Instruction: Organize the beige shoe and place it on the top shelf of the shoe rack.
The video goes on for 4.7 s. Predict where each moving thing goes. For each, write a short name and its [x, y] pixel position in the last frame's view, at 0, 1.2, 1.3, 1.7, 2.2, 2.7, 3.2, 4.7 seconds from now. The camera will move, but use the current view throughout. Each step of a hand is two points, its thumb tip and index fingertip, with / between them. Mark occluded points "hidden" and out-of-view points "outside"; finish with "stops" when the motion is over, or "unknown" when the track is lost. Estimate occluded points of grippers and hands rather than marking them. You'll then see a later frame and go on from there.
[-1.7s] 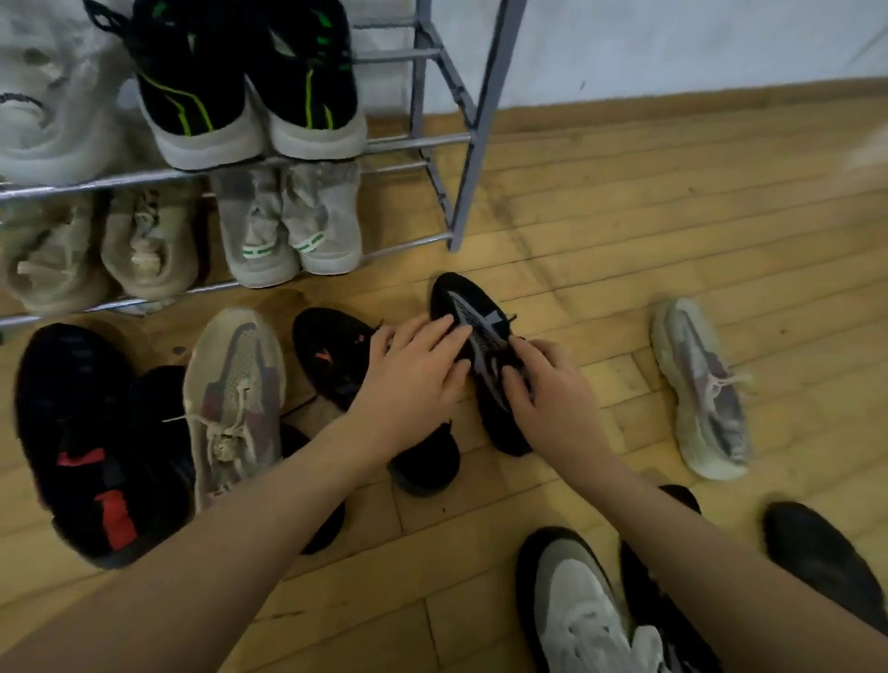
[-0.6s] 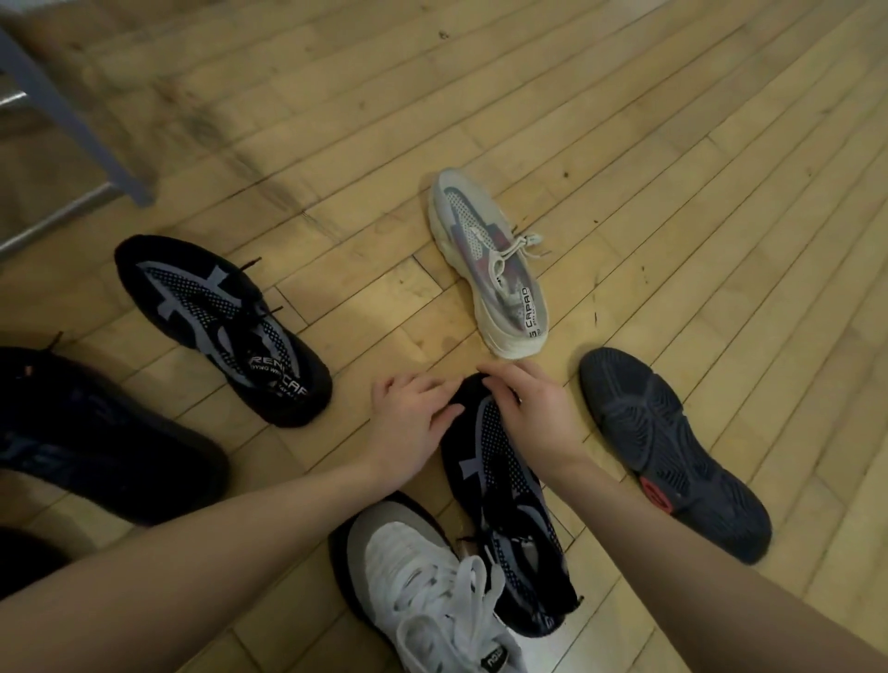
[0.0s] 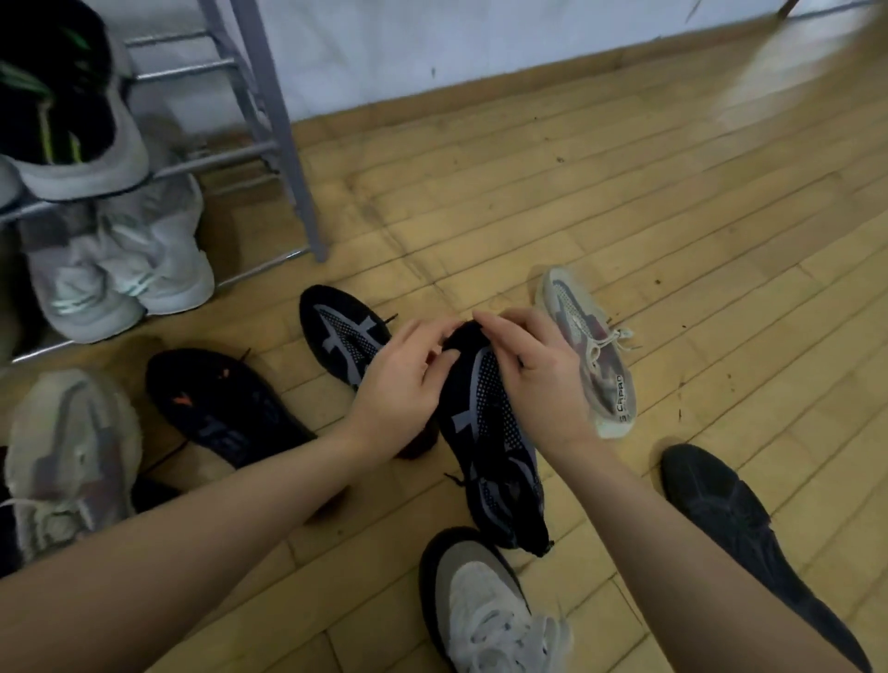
black sneaker with gray pattern: [358, 354] [358, 354] [358, 354] [358, 354] [358, 363] [362, 344] [391, 182] outside
black sneaker with gray pattern: [493, 437] [259, 425] [274, 423] [237, 402] [254, 394] [228, 363] [212, 178] outside
left hand: [455, 348]/[465, 311] [213, 316]/[218, 310] [213, 331]/[216, 323] [276, 412]/[255, 357] [317, 482]/[295, 405] [264, 450]/[255, 386] [242, 301]/[230, 202] outside
right hand: [496, 331]/[480, 308] [237, 305]/[240, 302] [250, 315]/[252, 310] [328, 390]/[325, 355] [365, 440]/[350, 392] [349, 415]/[347, 363] [344, 281]/[362, 203] outside

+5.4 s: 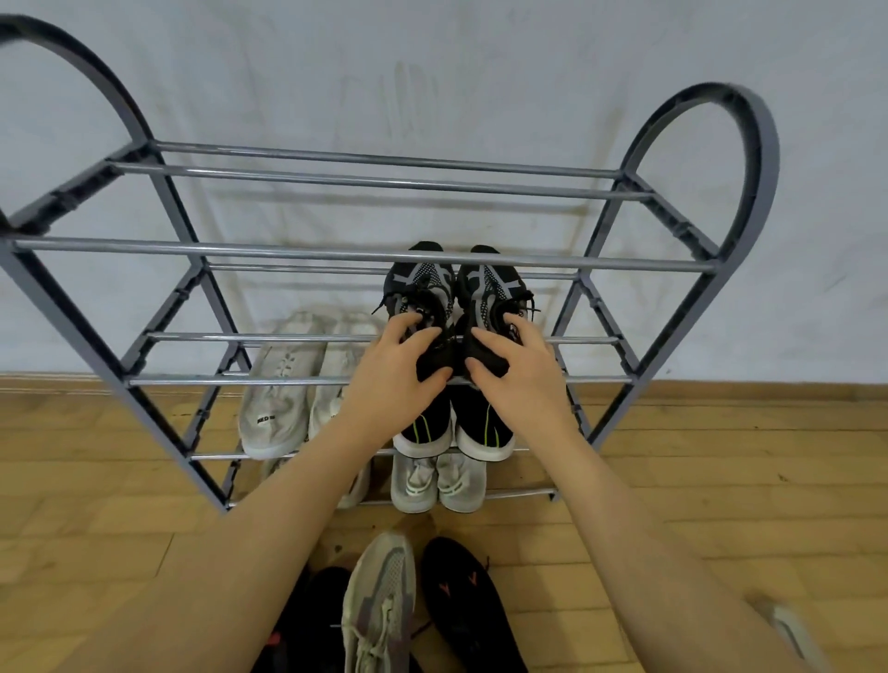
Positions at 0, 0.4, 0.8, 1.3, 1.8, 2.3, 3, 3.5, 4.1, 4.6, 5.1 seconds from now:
beige sneaker with gray and pink panels: [798, 638] [798, 638] [798, 638] [798, 638] outside outside [544, 601] [464, 603] [465, 626] [500, 615] [681, 580]
beige sneaker with gray and pink panels: [379, 617] [379, 617] [379, 617] [379, 617] [379, 617] [379, 617] [379, 617] [379, 617] [378, 635] [418, 611] [582, 554]
left hand: [446, 370]/[434, 328] [446, 372]/[437, 321] [507, 443]/[506, 391] [766, 603]/[760, 562] outside/[789, 639] [751, 647]/[756, 625] [526, 595]/[514, 548] [430, 601]/[431, 559] outside/[398, 647] outside/[437, 642] [606, 649]/[599, 595]
right hand: [470, 355]/[474, 323] [469, 359]/[470, 327] [576, 427]/[573, 399] [801, 614]/[798, 590] outside outside/[769, 667] [537, 630]/[525, 587] [443, 634]/[442, 587] outside/[446, 646] outside/[481, 629] [642, 639]/[643, 587]

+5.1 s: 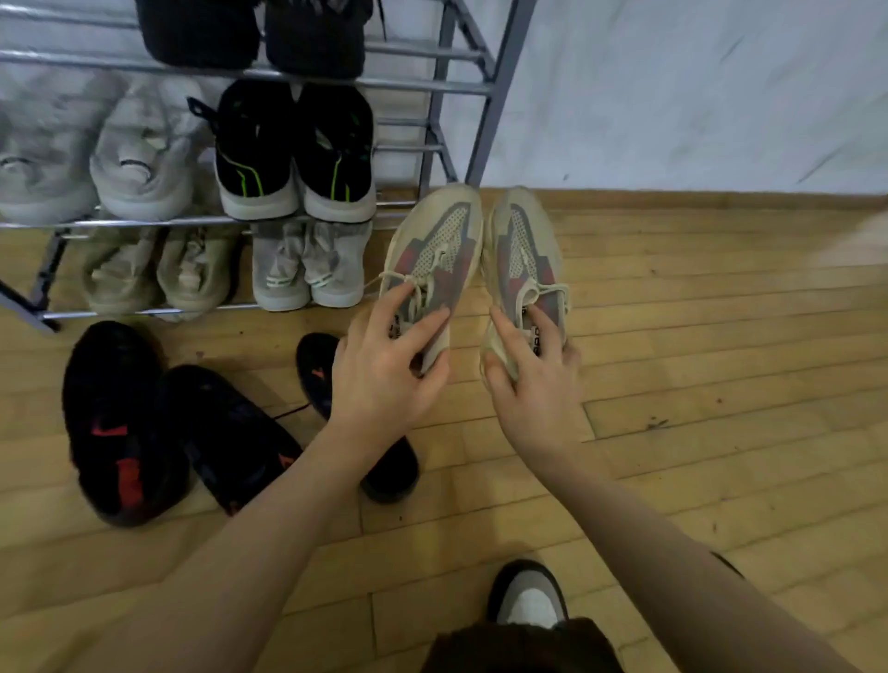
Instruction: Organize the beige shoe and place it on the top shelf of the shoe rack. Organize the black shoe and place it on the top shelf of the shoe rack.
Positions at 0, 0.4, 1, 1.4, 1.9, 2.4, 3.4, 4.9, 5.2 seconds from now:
beige sneaker with gray and pink panels: [527, 289] [706, 75] hidden hidden outside outside outside hidden hidden
beige sneaker with gray and pink panels: [430, 278] [510, 53] outside outside outside outside outside hidden hidden
left hand: [448, 353]/[443, 308] [514, 203]/[512, 142] outside outside outside outside outside [507, 313]/[511, 287] [619, 432]/[626, 412]
right hand: [489, 352]/[494, 307] [575, 226]/[590, 153] outside outside outside outside outside [561, 315]/[560, 303] [645, 451]/[651, 439]

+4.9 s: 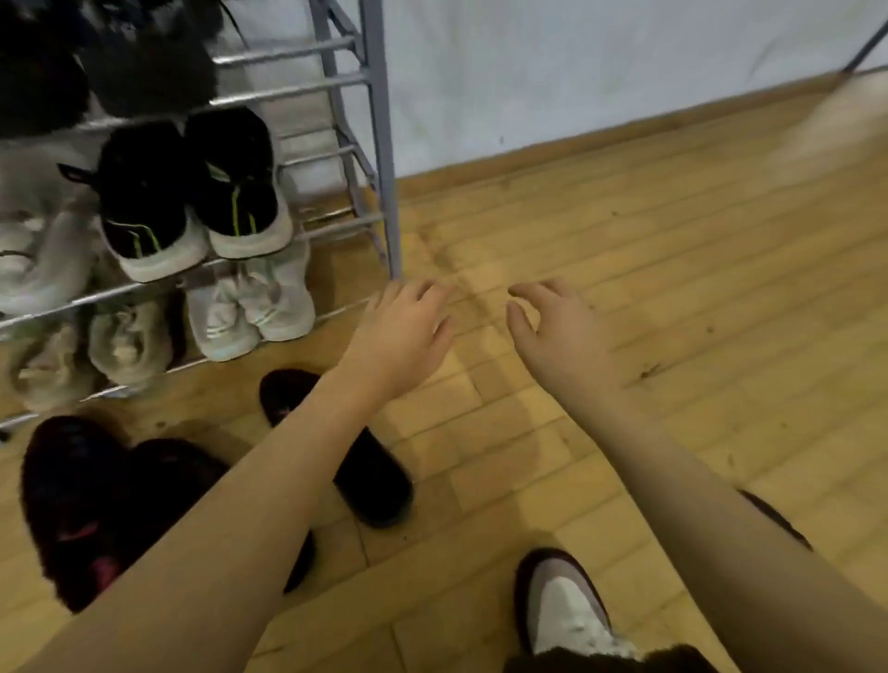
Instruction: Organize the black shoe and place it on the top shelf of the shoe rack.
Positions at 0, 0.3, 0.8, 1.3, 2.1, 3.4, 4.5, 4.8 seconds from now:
black sneaker with red tabs: [774, 518] [774, 518] [867, 588] [795, 502] [450, 419] [462, 366] [425, 387] [425, 387]
left hand: [451, 313]/[452, 283] [606, 400]/[610, 377] [738, 502]/[750, 482] [657, 448]/[662, 428] [379, 394]/[376, 381] [444, 378]/[435, 346] [238, 469]/[224, 443] [196, 525]/[165, 497]
right hand: [509, 300]/[507, 287] [638, 412]/[643, 397] [724, 543]/[781, 508] [657, 478]/[685, 442] [385, 432]/[394, 395] [465, 433]/[462, 372] [264, 456]/[267, 423] [193, 517]/[207, 457]

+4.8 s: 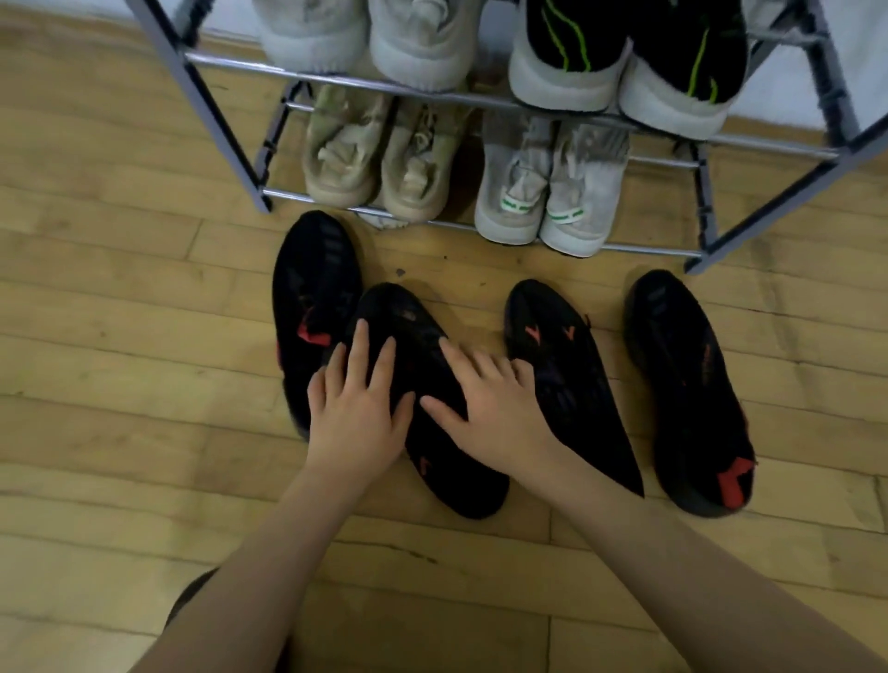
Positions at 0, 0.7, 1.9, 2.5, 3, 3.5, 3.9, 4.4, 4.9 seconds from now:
black sneaker with orange marks: [572, 389] [572, 389] [572, 389] [572, 389] [563, 391] [562, 383] [575, 383] [684, 338] outside
black sneaker with orange marks: [430, 400] [421, 383] [557, 374] [528, 338] [487, 363] [469, 365] [464, 369] [565, 320] outside
left hand: [408, 396]/[385, 348] [400, 386]/[395, 332] [558, 409]/[574, 330] [523, 387]/[493, 319] [513, 456]/[514, 364] [495, 451]/[480, 387] [488, 477]/[494, 405] [584, 436]/[585, 369] outside
right hand: [423, 392]/[444, 332] [414, 454]/[422, 372] [598, 438]/[604, 353] [573, 377]/[573, 327] [551, 458]/[566, 385] [540, 476]/[548, 416] [538, 478]/[554, 408] [619, 439]/[641, 373] outside

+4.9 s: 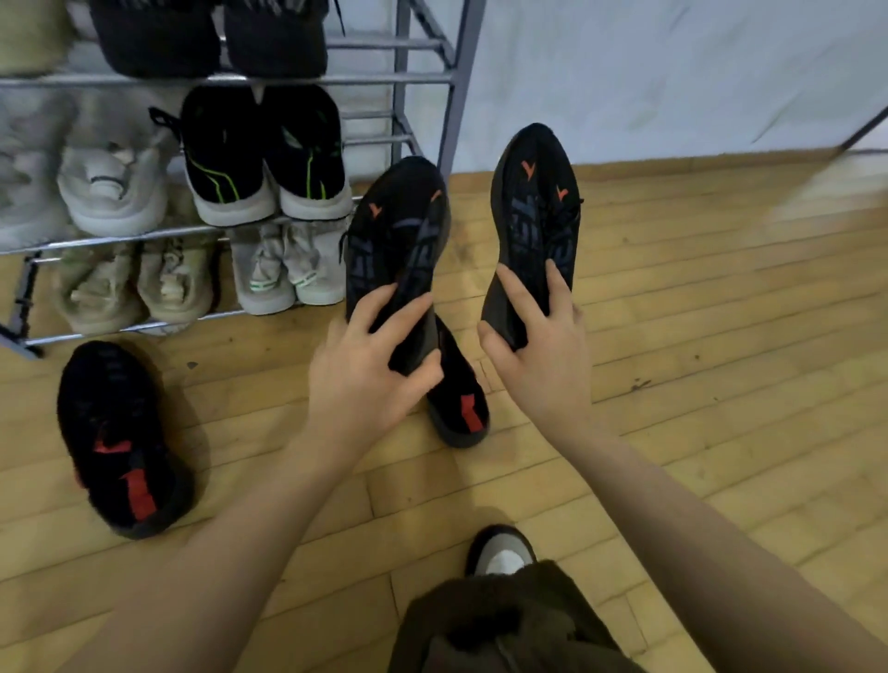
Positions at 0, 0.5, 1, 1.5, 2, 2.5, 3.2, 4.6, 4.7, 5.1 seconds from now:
black sneaker with orange marks: [534, 236] outside hidden outside outside outside outside hidden hidden hidden
black sneaker with orange marks: [397, 264] outside hidden outside outside outside outside hidden hidden hidden
black sneaker with red tabs: [122, 438] [122, 438] [122, 438] [122, 438] [122, 438] [122, 438] [122, 438] [149, 426] [167, 419] [321, 408]
left hand: [438, 350]/[426, 296] [598, 49]/outside outside outside outside outside outside [113, 417]/[90, 376] [135, 411]/[113, 368] [292, 399]/[277, 356]
right hand: [480, 321]/[500, 264] [613, 91]/outside outside outside outside outside outside [140, 400]/[143, 368] [161, 395]/[163, 363] [315, 382]/[322, 355]

